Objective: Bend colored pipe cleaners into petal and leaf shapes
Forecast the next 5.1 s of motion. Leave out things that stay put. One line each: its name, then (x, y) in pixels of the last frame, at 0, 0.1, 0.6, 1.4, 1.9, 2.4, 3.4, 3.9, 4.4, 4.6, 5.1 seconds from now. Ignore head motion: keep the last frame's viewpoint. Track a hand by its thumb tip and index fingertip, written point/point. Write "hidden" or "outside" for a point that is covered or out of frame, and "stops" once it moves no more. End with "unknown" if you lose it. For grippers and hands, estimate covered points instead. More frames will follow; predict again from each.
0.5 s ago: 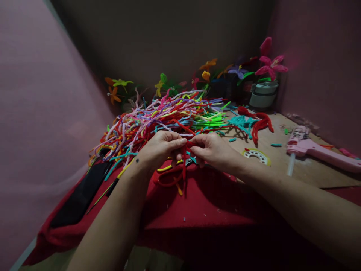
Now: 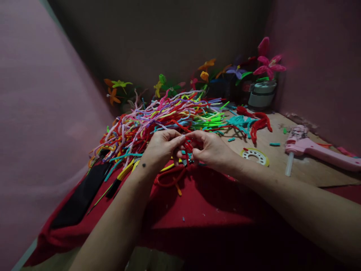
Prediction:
red pipe cleaner: (188, 145) (188, 145) (188, 149) (187, 149) (191, 147) (190, 146) (189, 142) (188, 134) (198, 134) (197, 135) (196, 129)
left hand: (190, 139)/(186, 143) (189, 140)/(185, 143) (191, 144)/(187, 146) (189, 143)/(185, 144) (189, 140)/(188, 144) (188, 141)/(186, 146) (191, 140)/(186, 147) (186, 135)/(184, 135) (199, 156)/(199, 157) (190, 150)/(195, 140) (196, 149)/(204, 148)
right hand: (196, 152)/(183, 143) (195, 153)/(181, 142) (190, 146)/(188, 154) (187, 156)/(182, 160) (189, 153)/(190, 160) (188, 154)/(191, 161) (187, 152)/(185, 159) (187, 143)/(194, 148) (196, 137)/(198, 136) (196, 136)/(198, 135) (195, 138)/(195, 137)

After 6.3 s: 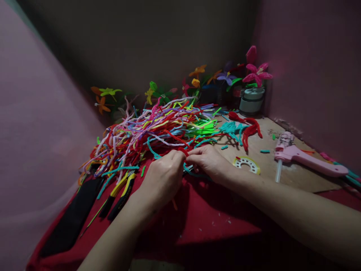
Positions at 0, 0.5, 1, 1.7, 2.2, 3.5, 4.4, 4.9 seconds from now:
left hand: (181, 164)/(183, 166) (185, 171)/(190, 165) (178, 163)/(175, 152) (187, 164)/(183, 169) (193, 164)/(188, 150) (190, 159)/(185, 156) (187, 161)/(186, 160) (183, 163)/(182, 161)
right hand: (188, 161)/(191, 167) (191, 165)/(192, 171) (187, 162)/(193, 165) (187, 159)/(194, 164) (188, 153)/(192, 157) (188, 155)/(192, 159) (185, 154)/(191, 158) (187, 152)/(191, 155)

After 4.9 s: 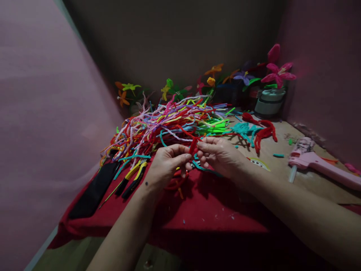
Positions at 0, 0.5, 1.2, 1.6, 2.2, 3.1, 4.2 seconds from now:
red pipe cleaner: (193, 147) (193, 147) (193, 147) (192, 146) (194, 147) (200, 153) (188, 152)
left hand: (192, 155)/(191, 154) (193, 156)/(191, 156) (193, 156)/(191, 153) (194, 155)/(191, 155) (196, 154)/(194, 159) (201, 163)/(197, 164) (189, 150)/(187, 151)
right hand: (197, 145)/(201, 148) (195, 151)/(198, 155) (193, 154)/(194, 160) (193, 152)/(196, 159) (195, 147)/(196, 150) (198, 145)/(204, 151) (189, 161)/(193, 167)

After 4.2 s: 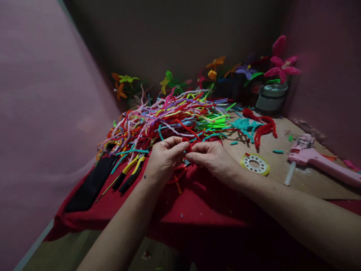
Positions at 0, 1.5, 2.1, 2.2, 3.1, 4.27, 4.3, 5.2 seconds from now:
red pipe cleaner: (187, 146) (194, 144) (195, 144) (194, 143) (193, 145) (194, 141) (194, 141) (201, 136)
left hand: (189, 144)/(187, 146) (197, 149)/(192, 152) (198, 140)/(196, 145) (195, 138)/(194, 142) (196, 141)/(189, 149) (198, 143)/(193, 143) (199, 144)/(193, 144) (204, 147)/(202, 146)
right hand: (188, 155)/(192, 162) (193, 156)/(199, 162) (192, 151)/(202, 159) (192, 152)/(203, 160) (190, 153)/(199, 159) (191, 155)/(204, 157) (191, 156)/(205, 157) (202, 132)/(200, 140)

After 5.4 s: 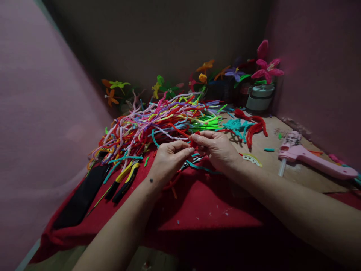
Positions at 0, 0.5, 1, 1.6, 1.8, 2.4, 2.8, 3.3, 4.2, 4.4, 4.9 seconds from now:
left hand: (197, 150)/(195, 153) (196, 149)/(191, 155) (188, 145)/(192, 149) (190, 149)/(192, 154) (191, 149)/(193, 152) (196, 151)/(195, 156) (193, 150)/(192, 152) (197, 150)/(196, 156) stops
right hand: (193, 137)/(194, 142) (194, 137)/(198, 141) (191, 142)/(191, 143) (189, 144)/(191, 147) (190, 143)/(192, 147) (193, 143)/(199, 151) (190, 143)/(196, 150) (192, 144)/(199, 152) (192, 144)/(200, 150) stops

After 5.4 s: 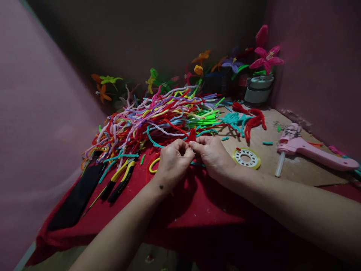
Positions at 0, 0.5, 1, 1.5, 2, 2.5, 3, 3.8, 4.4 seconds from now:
red pipe cleaner: (192, 138) (190, 137) (188, 140) (188, 135) (193, 135) (187, 138) (186, 143) (254, 113) (259, 122)
left hand: (192, 150)/(191, 154) (191, 149)/(189, 155) (190, 146)/(189, 151) (186, 147)/(186, 152) (195, 153)/(191, 159) (189, 149)/(186, 150) (193, 151)/(185, 157) (255, 119)/(244, 123) (199, 127)/(195, 128)
right hand: (188, 143)/(195, 150) (188, 137)/(191, 141) (190, 138)/(189, 143) (185, 139)/(188, 144) (192, 137)/(191, 140) (186, 142)/(186, 144) (189, 141)/(192, 146) (178, 192)/(173, 192) (177, 201)/(176, 201)

